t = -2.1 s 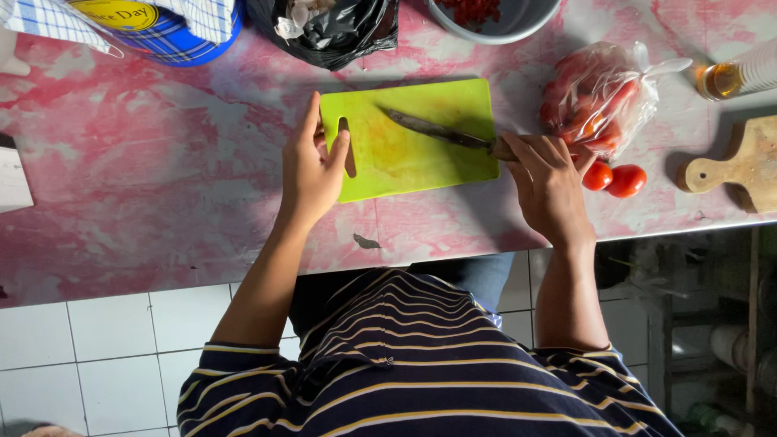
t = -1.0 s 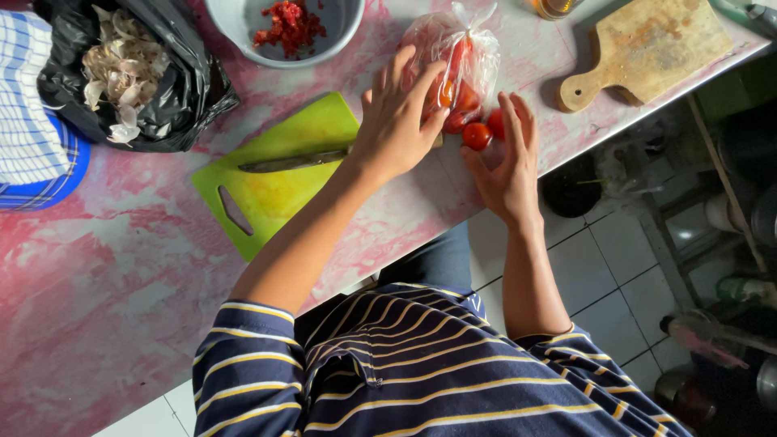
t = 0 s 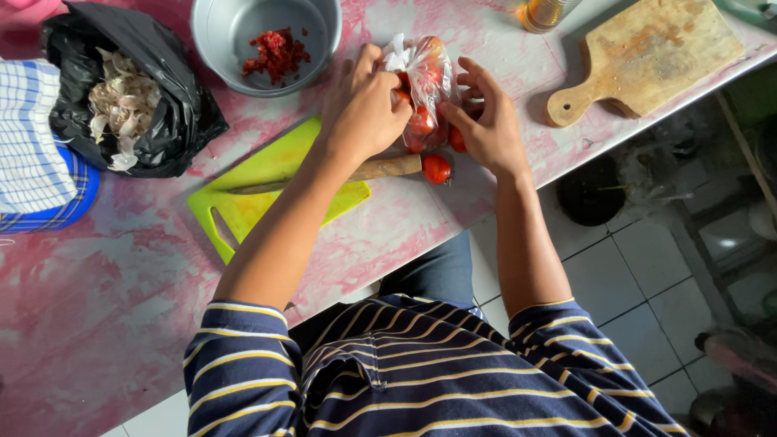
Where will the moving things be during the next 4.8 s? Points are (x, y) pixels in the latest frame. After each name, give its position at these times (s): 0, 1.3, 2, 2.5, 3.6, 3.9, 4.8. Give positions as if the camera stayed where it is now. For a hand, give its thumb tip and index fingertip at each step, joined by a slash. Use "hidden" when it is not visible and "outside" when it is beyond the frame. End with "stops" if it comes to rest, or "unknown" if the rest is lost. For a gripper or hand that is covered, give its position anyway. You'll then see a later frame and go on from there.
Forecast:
knife with wooden handle: (354, 171) (354, 171) (354, 171) (354, 171) (354, 171) (340, 181) (331, 219)
small red tomato: hidden hidden hidden hidden (270, 191) (222, 245) (227, 241)
oval red tomato: (458, 138) (465, 133) (467, 127) (469, 127) (474, 134) stops
left hand: (401, 103)/(396, 90) (417, 107)/(410, 88) (396, 134)/(410, 115) (409, 119)/(413, 92) (281, 205)/(269, 173) (235, 256)/(211, 236) (235, 250)/(215, 235)
right hand: (442, 109)/(462, 60) (456, 129)/(460, 87) (451, 125)/(458, 80) (454, 123)/(457, 84) (356, 212)/(345, 174) (329, 217)/(303, 181) (303, 276)/(281, 235)

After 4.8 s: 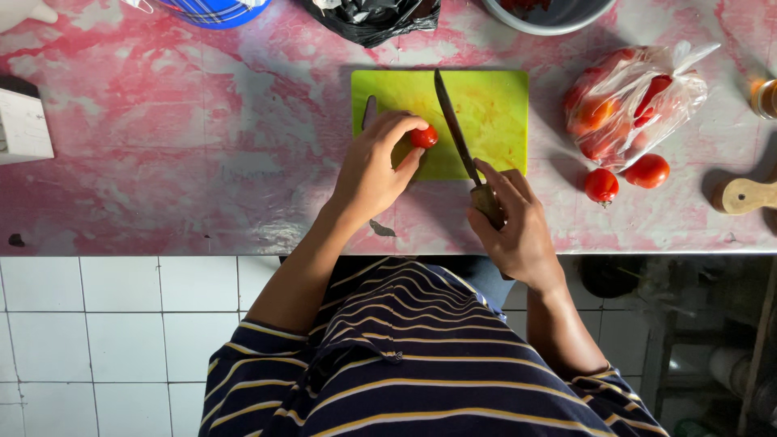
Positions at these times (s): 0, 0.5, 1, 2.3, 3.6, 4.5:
knife with wooden handle: (471, 170) (453, 172) (447, 169) (438, 156) (458, 191) (480, 161)
small red tomato: (424, 136) (423, 133) (426, 130) (426, 128) (424, 126) (447, 125)
left hand: (420, 150)/(422, 124) (425, 146)/(421, 121) (424, 142)/(424, 118) (424, 138)/(422, 119) (400, 142)/(401, 111) (441, 144)/(454, 109)
right hand: (472, 215)/(479, 163) (455, 211)/(458, 160) (454, 215)/(452, 162) (443, 208)/(443, 154) (460, 233)/(464, 177) (473, 203)/(492, 149)

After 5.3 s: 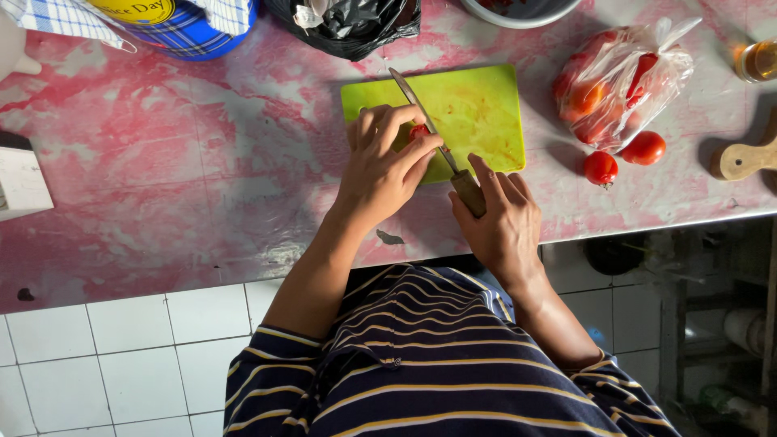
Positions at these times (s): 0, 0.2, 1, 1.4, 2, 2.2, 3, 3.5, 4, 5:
knife with wooden handle: (450, 161) (450, 162) (441, 169) (441, 167) (436, 168) (434, 166) (428, 161) (439, 179) (470, 199) (479, 181)
small red tomato: (420, 132) (420, 135) (423, 140) (426, 140) (425, 141) (425, 141) (422, 139) (398, 123) (377, 113) (435, 145)
left hand: (431, 154)/(438, 141) (430, 157)/(444, 139) (421, 161)/(412, 133) (422, 157)/(415, 138) (423, 159)/(414, 138) (424, 160)/(413, 138) (415, 148)/(404, 127) (400, 134)/(391, 110) (382, 124)/(370, 102) (436, 162)/(435, 140)
right hand: (452, 199)/(470, 156) (451, 198)/(470, 158) (443, 213)/(443, 170) (442, 211)/(442, 171) (441, 211)/(436, 172) (439, 211)/(435, 169) (434, 206)/(431, 161) (447, 219)/(445, 166) (472, 232)/(476, 184) (476, 217)/(489, 166)

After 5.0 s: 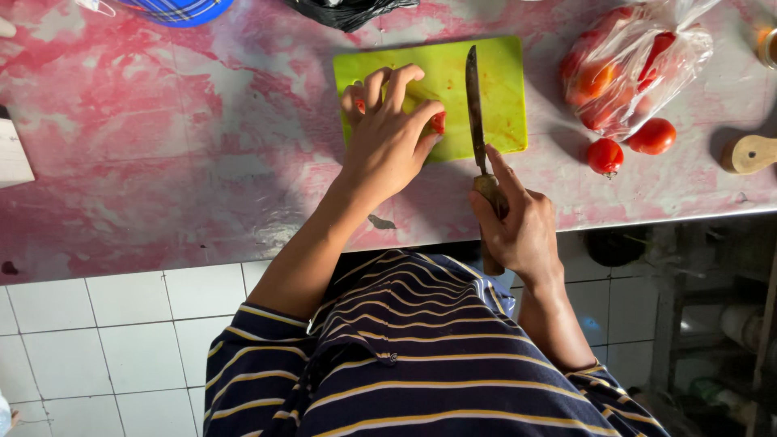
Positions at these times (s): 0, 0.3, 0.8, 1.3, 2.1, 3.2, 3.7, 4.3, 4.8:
knife with wooden handle: (482, 161) (477, 163) (460, 156) (457, 153) (454, 138) (465, 151) (458, 153) (457, 150) (453, 143)
right hand: (476, 200)/(493, 147) (471, 202)/(485, 148) (460, 199)/(461, 156) (457, 197)/(458, 155) (456, 186)/(454, 143) (460, 201)/(466, 153) (454, 199)/(459, 152) (452, 199)/(457, 152) (448, 193)/(453, 145)

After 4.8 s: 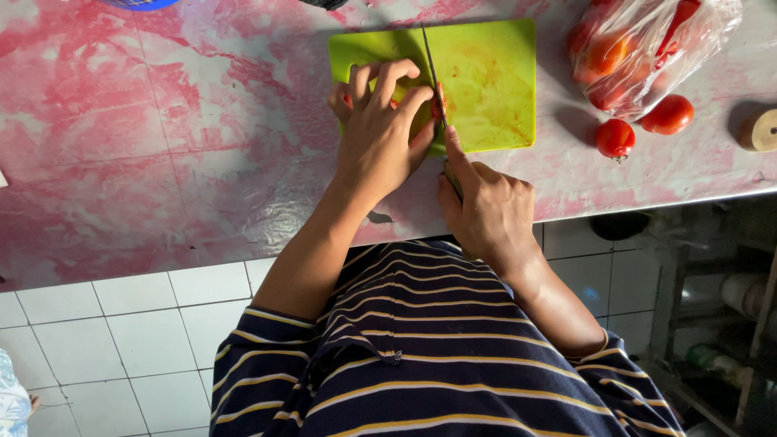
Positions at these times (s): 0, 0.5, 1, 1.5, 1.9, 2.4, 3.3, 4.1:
knife with wooden handle: (447, 127) (462, 167) (464, 162) (457, 154) (463, 145) (456, 147) (446, 142) (445, 138)
right hand: (443, 181)/(447, 130) (464, 212)/(467, 158) (460, 202)/(469, 149) (456, 202)/(459, 150) (463, 185)/(468, 129) (452, 190)/(458, 133) (442, 190)/(454, 134) (436, 187)/(448, 132)

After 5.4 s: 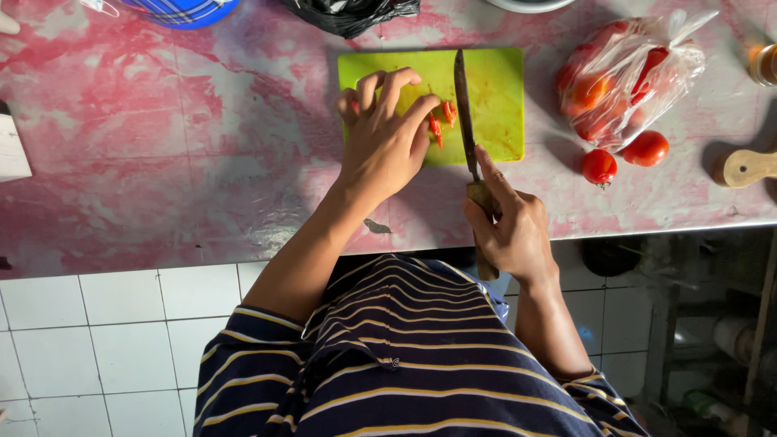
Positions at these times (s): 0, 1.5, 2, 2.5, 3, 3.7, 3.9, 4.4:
knife with wooden handle: (472, 164) (478, 175) (478, 171) (466, 157) (470, 176) (495, 161) (502, 148) (519, 140)
small red tomato: (438, 124) (461, 104) (462, 115) (460, 119) (458, 109) (471, 112) (474, 114) (481, 119)
left hand: (419, 130)/(434, 104) (444, 115)/(452, 97) (445, 127)/(453, 111) (450, 122)/(452, 114) (451, 120)/(451, 97) (465, 120)/(470, 108) (457, 127)/(476, 109) (471, 130)/(462, 119)
right hand: (471, 204)/(484, 148) (467, 210)/(490, 153) (464, 203)/(487, 149) (451, 201)/(470, 148) (462, 212)/(477, 155) (488, 196)/(506, 138) (495, 184)/(513, 125) (510, 179)/(530, 126)

